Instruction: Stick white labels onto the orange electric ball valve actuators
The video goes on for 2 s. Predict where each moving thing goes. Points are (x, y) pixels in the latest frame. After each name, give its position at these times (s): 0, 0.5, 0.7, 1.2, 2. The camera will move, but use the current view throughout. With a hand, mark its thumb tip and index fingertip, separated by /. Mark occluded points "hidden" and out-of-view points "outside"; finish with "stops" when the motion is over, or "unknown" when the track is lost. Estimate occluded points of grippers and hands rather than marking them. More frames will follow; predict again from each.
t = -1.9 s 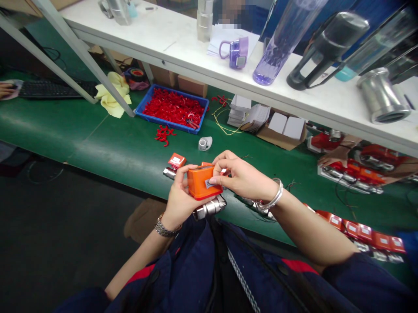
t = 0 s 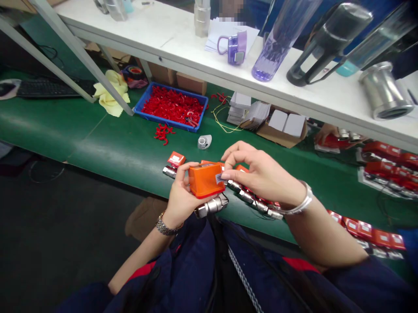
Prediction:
orange valve actuator: (207, 186) (211, 187) (211, 187) (211, 190) (212, 193)
small white label: (220, 178) (213, 180) (214, 180) (213, 183) (211, 184)
left hand: (219, 198)/(199, 167) (223, 199)/(204, 167) (223, 200)/(204, 168) (222, 203)/(203, 170) (223, 207)/(202, 173)
right hand: (221, 177)/(230, 179) (214, 177)/(222, 179) (215, 177)/(222, 180) (214, 180)/(222, 182) (213, 179)/(218, 161)

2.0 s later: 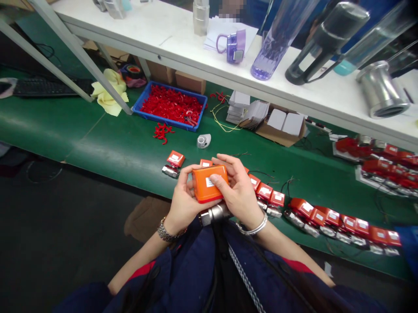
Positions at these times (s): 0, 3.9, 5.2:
orange valve actuator: (211, 190) hidden (277, 178)
orange valve actuator: (394, 243) (411, 241) hidden
orange valve actuator: (378, 239) hidden outside
left hand: (222, 204)/(201, 171) outside/(413, 230) outside
right hand: (211, 176)/(217, 159) outside outside

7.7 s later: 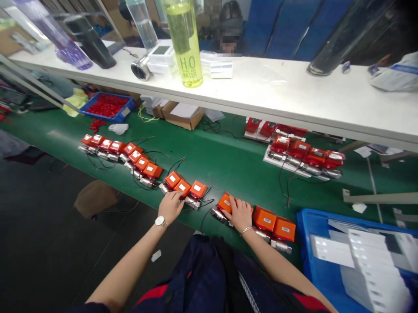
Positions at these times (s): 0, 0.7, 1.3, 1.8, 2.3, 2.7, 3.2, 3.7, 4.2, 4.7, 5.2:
orange valve actuator: (197, 193) (198, 191) (211, 193) (212, 197) stops
orange valve actuator: (182, 190) (182, 190) (182, 190) (190, 189) (197, 192) stops
orange valve actuator: (171, 182) (171, 182) (171, 182) (171, 182) (170, 180) (170, 179) (171, 182) (165, 179) (158, 175) (158, 175) hidden
orange valve actuator: (152, 174) (152, 174) (152, 174) (152, 174) (152, 174) (152, 174) (150, 172) (149, 172) (154, 176) (148, 165) hidden
orange valve actuator: (140, 166) (140, 166) (140, 166) (140, 166) (140, 166) (140, 166) (140, 166) (140, 166) (143, 166) (145, 162) (127, 159)
small white label: hidden hidden hidden hidden hidden hidden hidden (126, 153) (122, 151) (117, 149) (110, 146)
left hand: (186, 201)/(187, 194) (191, 192)/(202, 182) (175, 195)/(188, 183) (177, 190)/(184, 174) (169, 185)/(176, 173) (160, 170)/(172, 166) (147, 174)/(154, 163) (139, 169)/(148, 159) (143, 167)/(147, 160) (135, 161)/(138, 148) (102, 142)/(118, 148)
right hand: (223, 209)/(230, 196) (205, 198)/(215, 185) (200, 194)/(205, 177) (180, 185)/(191, 171) (180, 187)/(188, 175) (165, 179)/(176, 166) (167, 185)/(171, 170) (144, 171)/(154, 158) (149, 177)/(154, 166) (127, 174)/(148, 153) (94, 166)/(125, 146)

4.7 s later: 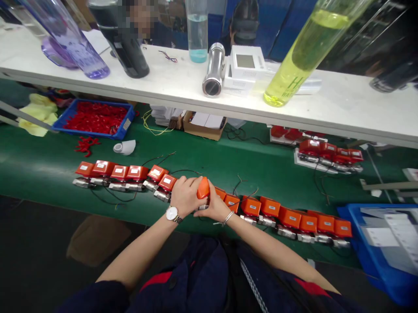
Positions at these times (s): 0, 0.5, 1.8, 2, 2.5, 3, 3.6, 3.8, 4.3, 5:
orange valve actuator: (201, 191) (209, 200) (269, 226) (272, 228) (273, 228) (276, 229) (278, 227) stops
small white label: (198, 189) (208, 192) (315, 242) (319, 245) (324, 246) (326, 246) (337, 250) (336, 249) stops
left hand: (205, 196)/(203, 178) (192, 188)/(211, 190) (266, 224)/(274, 210) (269, 227)/(277, 214) (273, 229)/(278, 212) (276, 229)/(282, 212) (284, 232)/(275, 203) (287, 234)/(274, 203) (289, 235)/(278, 207) (294, 241)/(273, 205)
right hand: (196, 214)/(208, 180) (209, 229)/(213, 185) (315, 235)/(320, 231) (319, 239)/(326, 236) (321, 239)/(330, 238) (322, 236)/(332, 238) (333, 232)/(337, 232) (334, 231)/(333, 236) (336, 238)/(337, 239) (332, 232)/(331, 235)

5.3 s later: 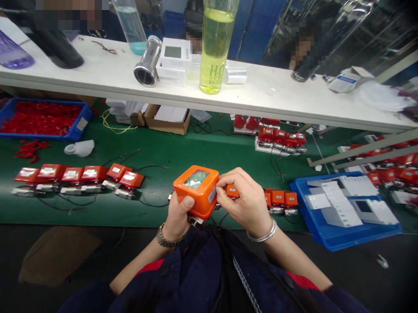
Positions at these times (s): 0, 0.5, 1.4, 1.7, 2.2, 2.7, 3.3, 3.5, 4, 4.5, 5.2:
small white label: (212, 195) (215, 196) (214, 204) (214, 201) (214, 196) (211, 192) (215, 193) (222, 192) (216, 193) stops
right hand: (221, 187)/(219, 190) (225, 199)/(224, 202) (220, 200)/(223, 203) (229, 196)/(235, 200) (211, 196)/(218, 194) (212, 191)/(217, 195) (219, 199)/(227, 201) (221, 195)/(231, 194) (211, 193)/(226, 191) (208, 191)/(224, 192) (212, 192)/(225, 193)

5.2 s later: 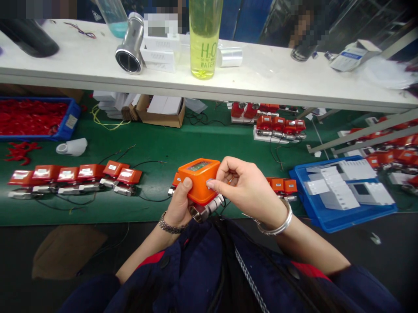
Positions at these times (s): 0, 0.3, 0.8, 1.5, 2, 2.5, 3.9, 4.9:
orange valve actuator: (200, 187) (205, 190) (210, 193) (209, 196) (210, 198) hidden (218, 194) (227, 204)
small white label: (210, 184) (210, 185) (218, 188) (222, 195) (224, 195) (230, 186) (224, 183) (231, 194)
left hand: (187, 177)/(201, 169) (189, 175)/(208, 171) (194, 176)/(213, 173) (201, 185)/(211, 180) (204, 184)/(212, 177) unknown
right hand: (209, 184)/(222, 184) (210, 183)/(224, 185) (225, 182)/(228, 182) (229, 193)/(226, 191) (223, 191)/(229, 193) (227, 185)/(233, 186) (223, 181)/(228, 181) (238, 197)/(218, 180)

